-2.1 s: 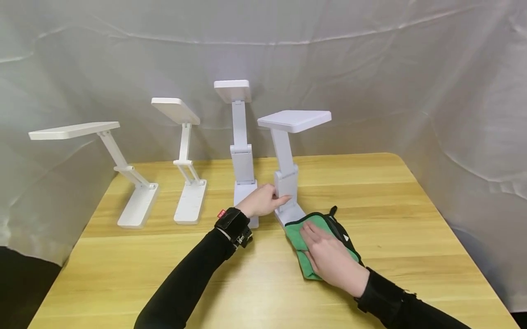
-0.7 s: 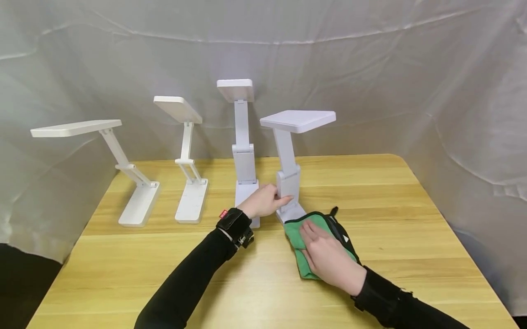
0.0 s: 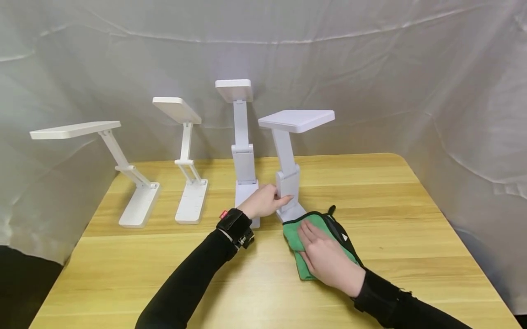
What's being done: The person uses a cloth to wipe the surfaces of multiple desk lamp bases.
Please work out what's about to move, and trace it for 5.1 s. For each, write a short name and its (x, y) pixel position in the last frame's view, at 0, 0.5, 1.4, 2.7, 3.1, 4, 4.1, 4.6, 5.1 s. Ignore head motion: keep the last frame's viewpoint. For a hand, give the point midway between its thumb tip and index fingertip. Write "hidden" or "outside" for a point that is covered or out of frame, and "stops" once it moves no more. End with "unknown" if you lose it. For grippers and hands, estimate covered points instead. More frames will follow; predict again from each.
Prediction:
white folding desk lamp: (288, 175) (287, 175) (288, 175) (287, 174) (287, 174) (264, 204) (264, 204) (260, 207) (260, 207)
green cloth with black trim: (318, 243) (326, 245) (316, 240) (318, 240) (324, 237) (318, 245) (312, 246) (310, 246) (303, 246)
left hand: (292, 196) (292, 195) (292, 195) (291, 196) (290, 197) (278, 237) stops
right hand: (302, 238) (306, 239) (299, 234) (301, 236) (306, 230) (299, 247) (293, 246) (294, 247) (284, 246)

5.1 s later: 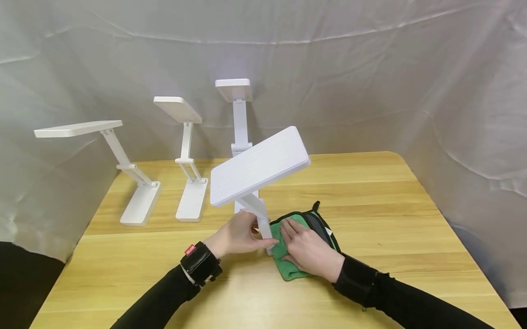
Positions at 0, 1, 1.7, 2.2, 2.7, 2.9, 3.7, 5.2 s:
green cloth with black trim: (301, 243) (313, 241) (311, 241) (309, 241) (323, 239) stops
right hand: (283, 244) (300, 243) (297, 243) (296, 243) (314, 240) (317, 243) (312, 245) (311, 247)

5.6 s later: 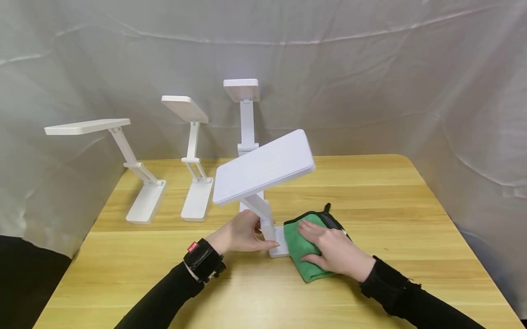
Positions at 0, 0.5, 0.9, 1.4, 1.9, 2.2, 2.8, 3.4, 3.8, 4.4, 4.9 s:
white folding desk lamp: (262, 206) (261, 206) (262, 206) (262, 202) (272, 186) (288, 180) (294, 175) stops
green cloth with black trim: (315, 244) (318, 248) (321, 246) (331, 246) (333, 257) (336, 266) (314, 234) (319, 234) (326, 241) (319, 230) (328, 243)
left hand: (276, 234) (276, 235) (276, 234) (275, 234) (281, 209) (289, 203) stops
right hand: (301, 244) (304, 252) (307, 244) (317, 239) (317, 236) (321, 256) (303, 215) (307, 218) (310, 224) (306, 213) (312, 226)

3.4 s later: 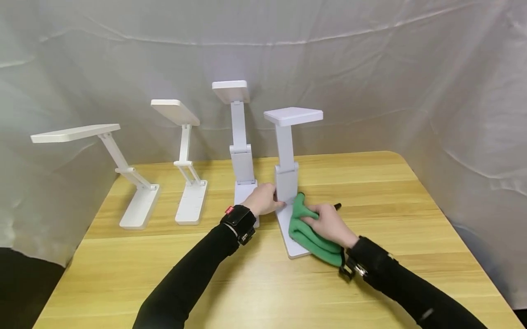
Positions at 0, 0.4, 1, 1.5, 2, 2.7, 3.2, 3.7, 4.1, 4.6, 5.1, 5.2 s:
green cloth with black trim: (314, 233) (320, 240) (313, 229) (323, 241) (325, 243) (331, 255) (326, 254) (321, 253) (326, 255) (315, 250) (309, 247) (309, 248)
right hand: (302, 217) (305, 223) (300, 212) (307, 225) (308, 227) (319, 249) (312, 247) (305, 244) (309, 245) (299, 244) (291, 246) (291, 245)

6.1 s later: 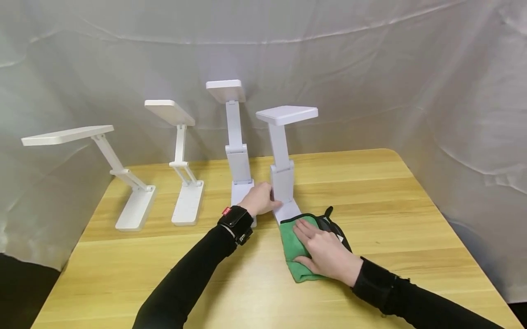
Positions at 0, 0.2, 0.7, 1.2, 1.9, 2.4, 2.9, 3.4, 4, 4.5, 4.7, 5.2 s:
green cloth with black trim: (312, 247) (315, 246) (316, 249) (318, 251) (319, 251) (322, 245) (312, 247) (308, 242) (314, 247) (309, 237) stops
left hand: (281, 200) (281, 200) (281, 200) (281, 201) (280, 200) (281, 200) (281, 200) (281, 200) (281, 200) (287, 181) stops
right hand: (296, 243) (303, 244) (300, 241) (303, 240) (302, 240) (310, 241) (295, 241) (293, 244) (296, 244) (291, 232) (289, 233) (288, 237)

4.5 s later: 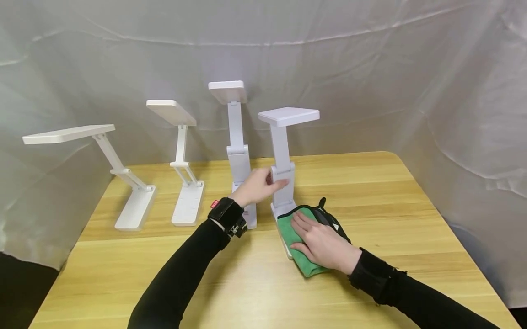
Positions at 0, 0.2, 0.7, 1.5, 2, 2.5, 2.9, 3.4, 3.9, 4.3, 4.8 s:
green cloth with black trim: (310, 239) (308, 239) (309, 242) (309, 246) (310, 242) (311, 247) (303, 236) (322, 245) (302, 240) (311, 245) (318, 254)
right hand: (292, 233) (290, 234) (289, 239) (288, 245) (294, 227) (294, 232) (290, 217) (306, 232) (283, 247) (293, 245) (309, 253)

